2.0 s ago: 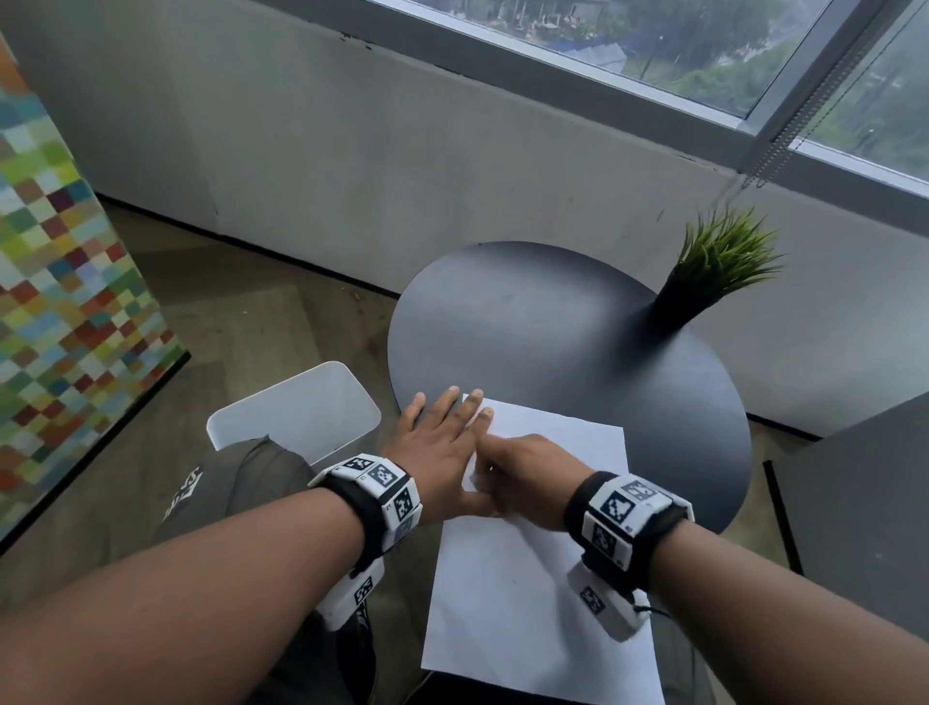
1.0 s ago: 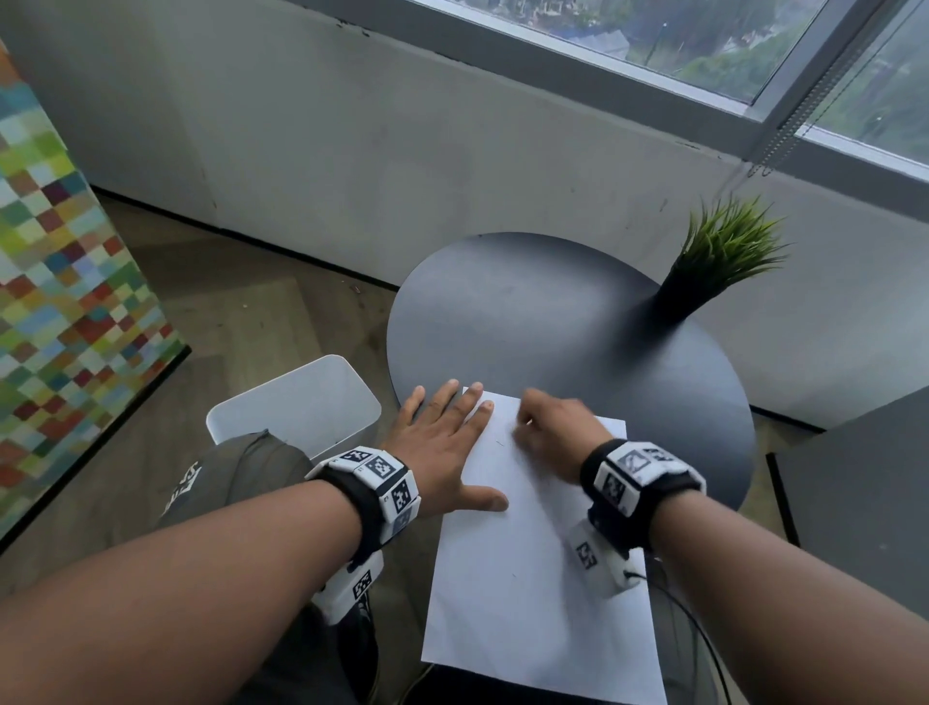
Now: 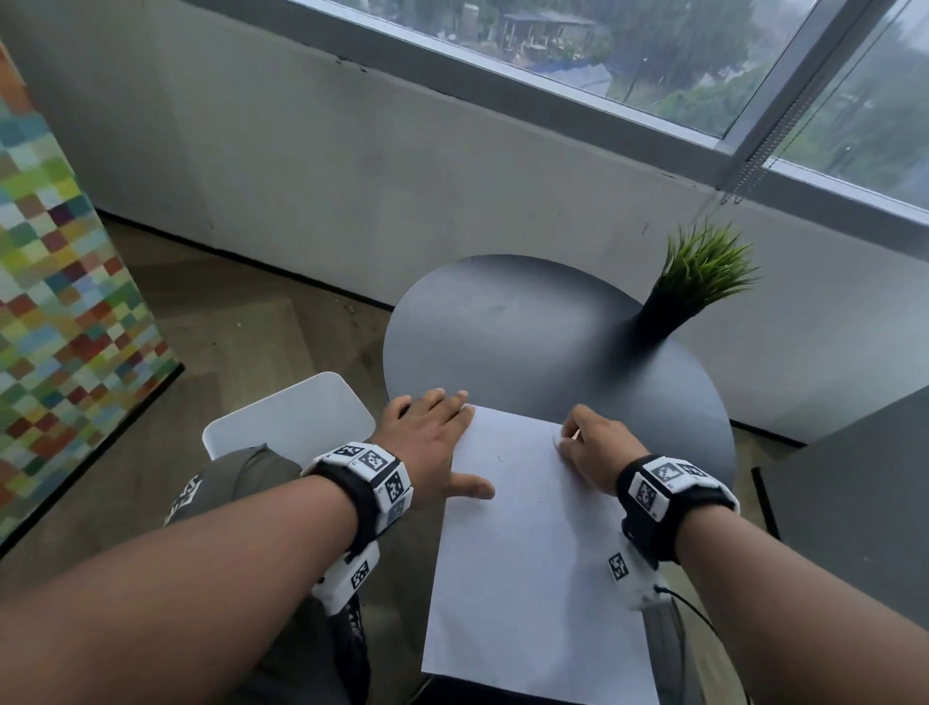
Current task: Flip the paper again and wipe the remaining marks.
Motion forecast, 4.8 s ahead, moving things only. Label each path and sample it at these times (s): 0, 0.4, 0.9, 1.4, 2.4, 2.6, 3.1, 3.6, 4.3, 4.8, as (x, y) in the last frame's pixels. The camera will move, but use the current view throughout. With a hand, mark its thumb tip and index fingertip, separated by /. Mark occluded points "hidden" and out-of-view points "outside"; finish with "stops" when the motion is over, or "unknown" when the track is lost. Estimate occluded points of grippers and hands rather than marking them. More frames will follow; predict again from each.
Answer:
white sheet of paper: (536, 544) (536, 544) (536, 544) (536, 544) (566, 502) (582, 494) (586, 482) stops
small white eraser: (559, 440) (500, 438) (505, 429) (519, 439) (547, 459) (543, 450) (526, 447) (507, 444) hidden hidden
left hand: (495, 486)/(471, 401) (495, 498)/(472, 407) (497, 502)/(483, 414) (497, 502)/(483, 413) (480, 479)/(465, 455) (472, 480)/(484, 455) (475, 499)/(507, 422) stops
right hand: (562, 440)/(567, 441) (502, 433)/(513, 433) (504, 424)/(516, 426) (494, 447)/(500, 446) (548, 450)/(551, 447) (544, 446)/(546, 440) (485, 470)/(486, 459) (511, 442)/(515, 440) (505, 455)/(509, 447) (519, 459)/(523, 454)

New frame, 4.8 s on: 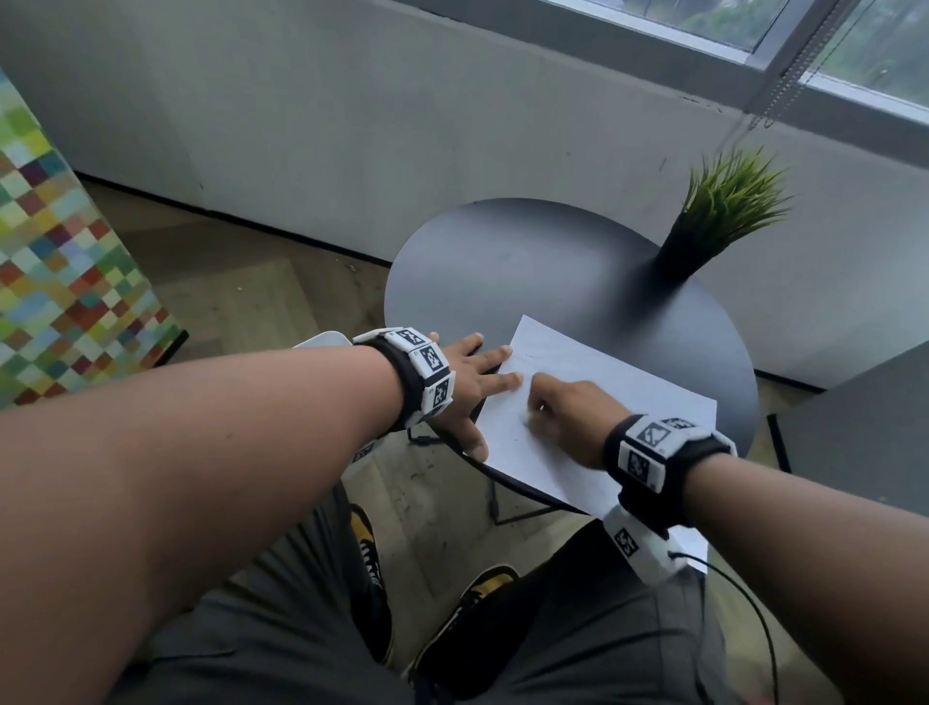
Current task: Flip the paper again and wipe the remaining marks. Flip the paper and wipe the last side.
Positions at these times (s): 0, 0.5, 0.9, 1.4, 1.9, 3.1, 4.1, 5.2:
white sheet of paper: (599, 432) (594, 440) (582, 436) (590, 432) (517, 419) (563, 292) (511, 422) (514, 458)
small white eraser: hidden (596, 392) (613, 400) (617, 402) hidden hidden hidden hidden
left hand: (482, 457)/(518, 372) (476, 446)/(515, 372) (596, 567)/(611, 487) (567, 483)/(558, 419) (438, 401)/(414, 420) (478, 304)/(474, 309) (481, 369)/(470, 306) (523, 448)/(524, 360)
right hand: (531, 411)/(536, 406) (591, 394)/(597, 391) (608, 398)/(615, 401) (611, 401)/(617, 407) (543, 395)/(541, 382) (653, 330)/(658, 363) (580, 402)/(599, 393) (545, 384)/(551, 377)

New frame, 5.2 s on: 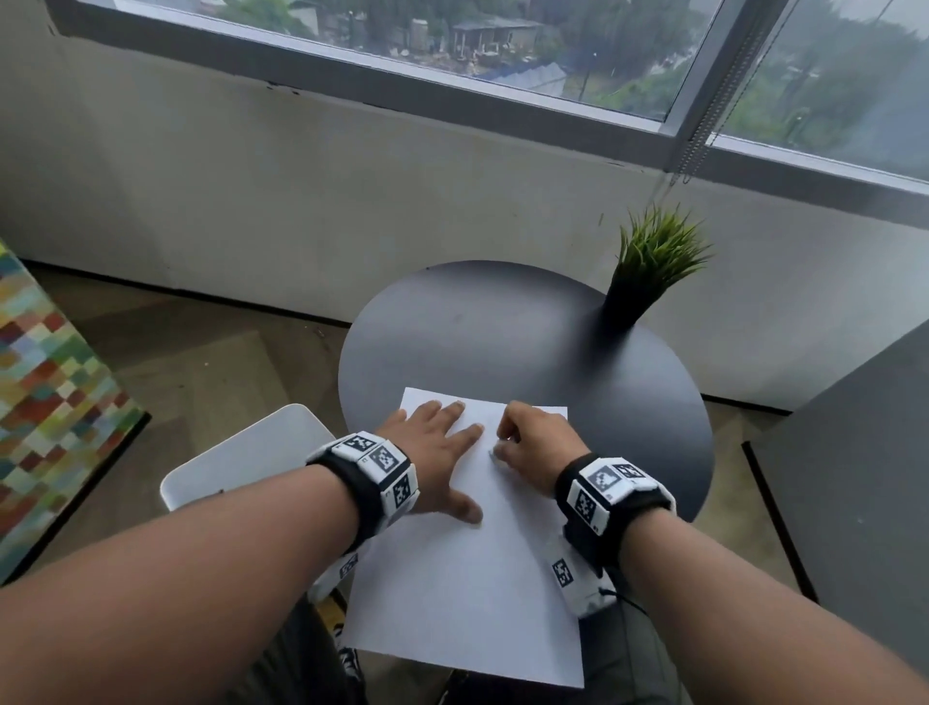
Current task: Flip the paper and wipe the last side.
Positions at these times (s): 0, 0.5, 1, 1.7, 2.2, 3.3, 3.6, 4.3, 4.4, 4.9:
white sheet of paper: (473, 520) (473, 520) (473, 520) (473, 519) (478, 507) (476, 495) (478, 492) (486, 480) (486, 481) (497, 462)
left hand: (481, 512)/(479, 420) (474, 527)/(494, 425) (473, 528)/(499, 420) (481, 520)/(496, 426) (484, 536)/(495, 425) (487, 539)/(512, 433) (487, 541)/(521, 441) (496, 529)/(518, 445) (487, 551)/(514, 447) (490, 550)/(512, 447)
right hand: (499, 444)/(504, 436) (500, 458)/(503, 458) (529, 426)/(531, 426) (505, 482)/(503, 481) (513, 474)/(513, 471) (526, 492)/(524, 487) (511, 516)/(500, 507) (560, 451)/(571, 453) (552, 458)/(562, 455) (516, 493)/(519, 488)

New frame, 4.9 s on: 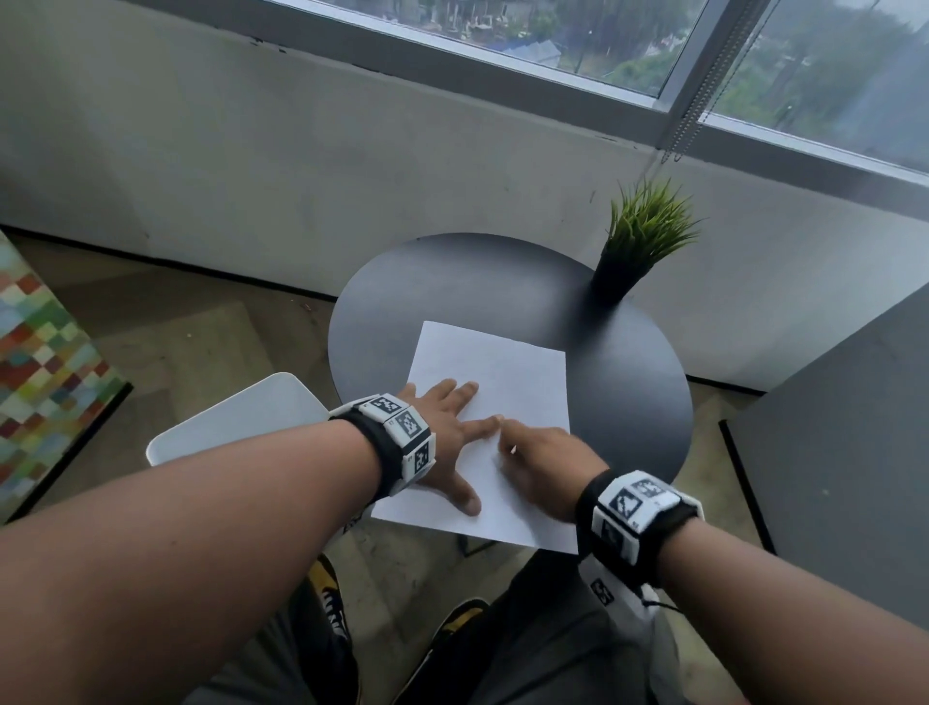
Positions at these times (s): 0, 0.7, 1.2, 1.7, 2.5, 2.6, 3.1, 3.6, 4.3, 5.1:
white sheet of paper: (486, 427) (486, 427) (486, 427) (494, 420) (511, 425) (511, 425) (511, 425) (511, 425) (503, 449) (502, 451)
small white eraser: hidden hidden hidden (540, 466) (508, 450) (504, 448) (484, 438) (499, 433) (518, 427) (523, 447)
left hand: (477, 509)/(500, 413) (476, 513)/(522, 427) (475, 513)/(523, 428) (482, 506)/(509, 421) (458, 505)/(463, 406) (458, 504)/(463, 405) (453, 489)/(453, 392) (446, 495)/(457, 390) (460, 491)/(467, 392) (460, 496)/(497, 404)
right hand: (504, 455)/(507, 451) (525, 455)/(530, 449) (504, 521)/(496, 508) (540, 464)/(549, 460) (474, 492)/(480, 488) (481, 469)/(489, 466) (488, 434)/(494, 433) (449, 442)/(444, 430) (518, 423)/(526, 422) (526, 443)/(539, 443)

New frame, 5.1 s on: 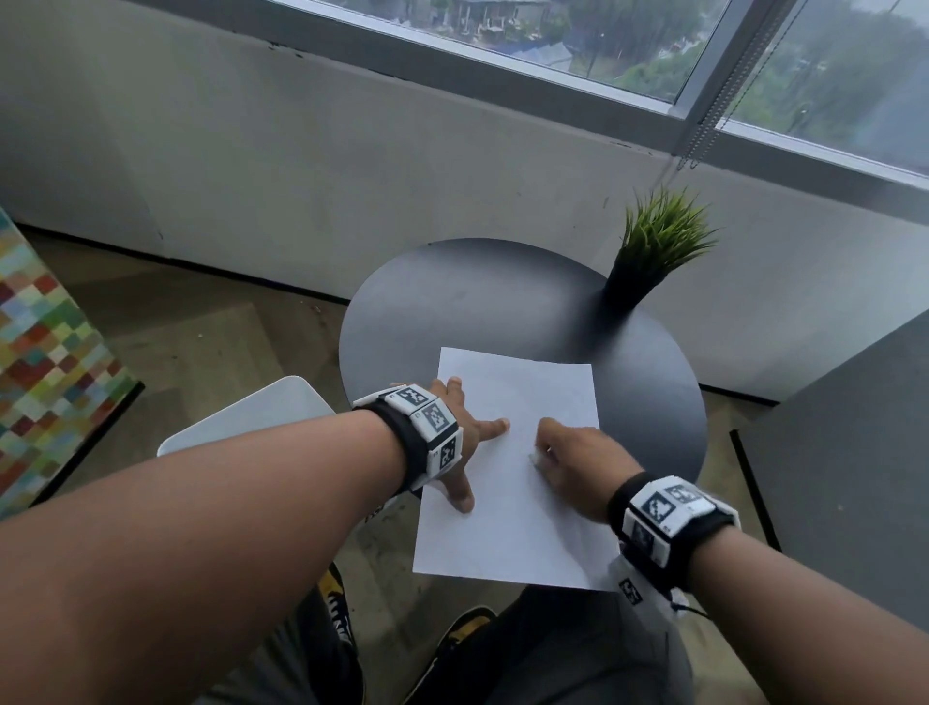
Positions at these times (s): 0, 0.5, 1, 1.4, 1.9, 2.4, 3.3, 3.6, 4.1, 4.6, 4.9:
white sheet of paper: (515, 461) (515, 461) (514, 472) (475, 484) (479, 483) (479, 483) (479, 483) (479, 483) (479, 483) (491, 476) (491, 476)
small white eraser: (536, 458) (538, 456) (540, 454) (542, 453) (557, 422) hidden hidden hidden hidden hidden hidden
left hand: (471, 507)/(509, 413) (466, 511)/(506, 418) (451, 514)/(501, 429) (498, 496)/(496, 423) (495, 502)/(529, 407) (496, 506)/(533, 414) (497, 507)/(547, 414) (499, 506)/(547, 415) (502, 513)/(554, 421) (520, 516)/(551, 417) (521, 519)/(548, 415)
right hand: (539, 454)/(552, 454) (512, 485)/(517, 484) (555, 435)/(564, 434) (543, 449)/(551, 445) (558, 417)/(561, 415) (525, 456)/(513, 447) (544, 446)/(548, 447) (553, 440)/(550, 437) (553, 482)/(551, 480) (553, 477)/(555, 475) (539, 478)/(545, 478)

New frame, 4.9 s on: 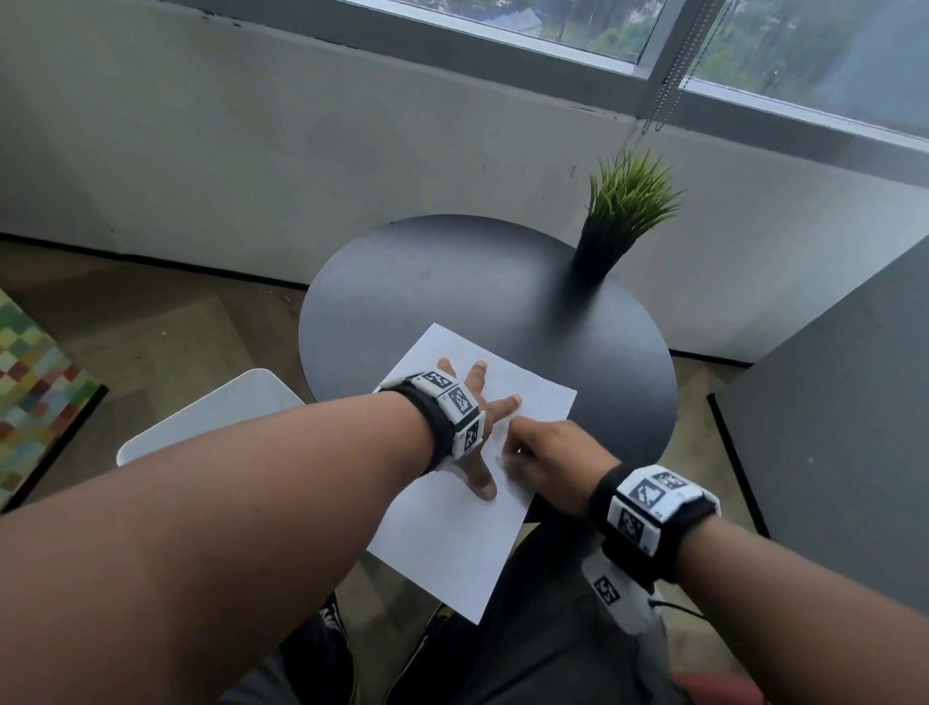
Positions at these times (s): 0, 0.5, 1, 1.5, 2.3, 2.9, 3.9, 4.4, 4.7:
white sheet of paper: (462, 456) (462, 456) (471, 460) (478, 463) (479, 466) (470, 377) (453, 339) (455, 421) (467, 428)
small white eraser: hidden hidden (547, 419) (529, 436) (586, 390) hidden (568, 396) (572, 390) (469, 395)
left hand: (492, 497)/(518, 391) (492, 497)/(523, 392) (491, 488)/(503, 389) (476, 492)/(484, 393) (444, 472)/(431, 373) (450, 328)/(452, 277) (366, 279)/(378, 277) (396, 397)/(374, 319) (426, 474)/(416, 376)
right hand: (508, 455)/(515, 454) (546, 432)/(554, 431) (546, 417)/(556, 419) (529, 431)/(540, 431) (580, 385)/(594, 396) (536, 355)/(563, 318) (578, 315)/(573, 308) (568, 387)/(583, 388) (469, 400)/(482, 394)

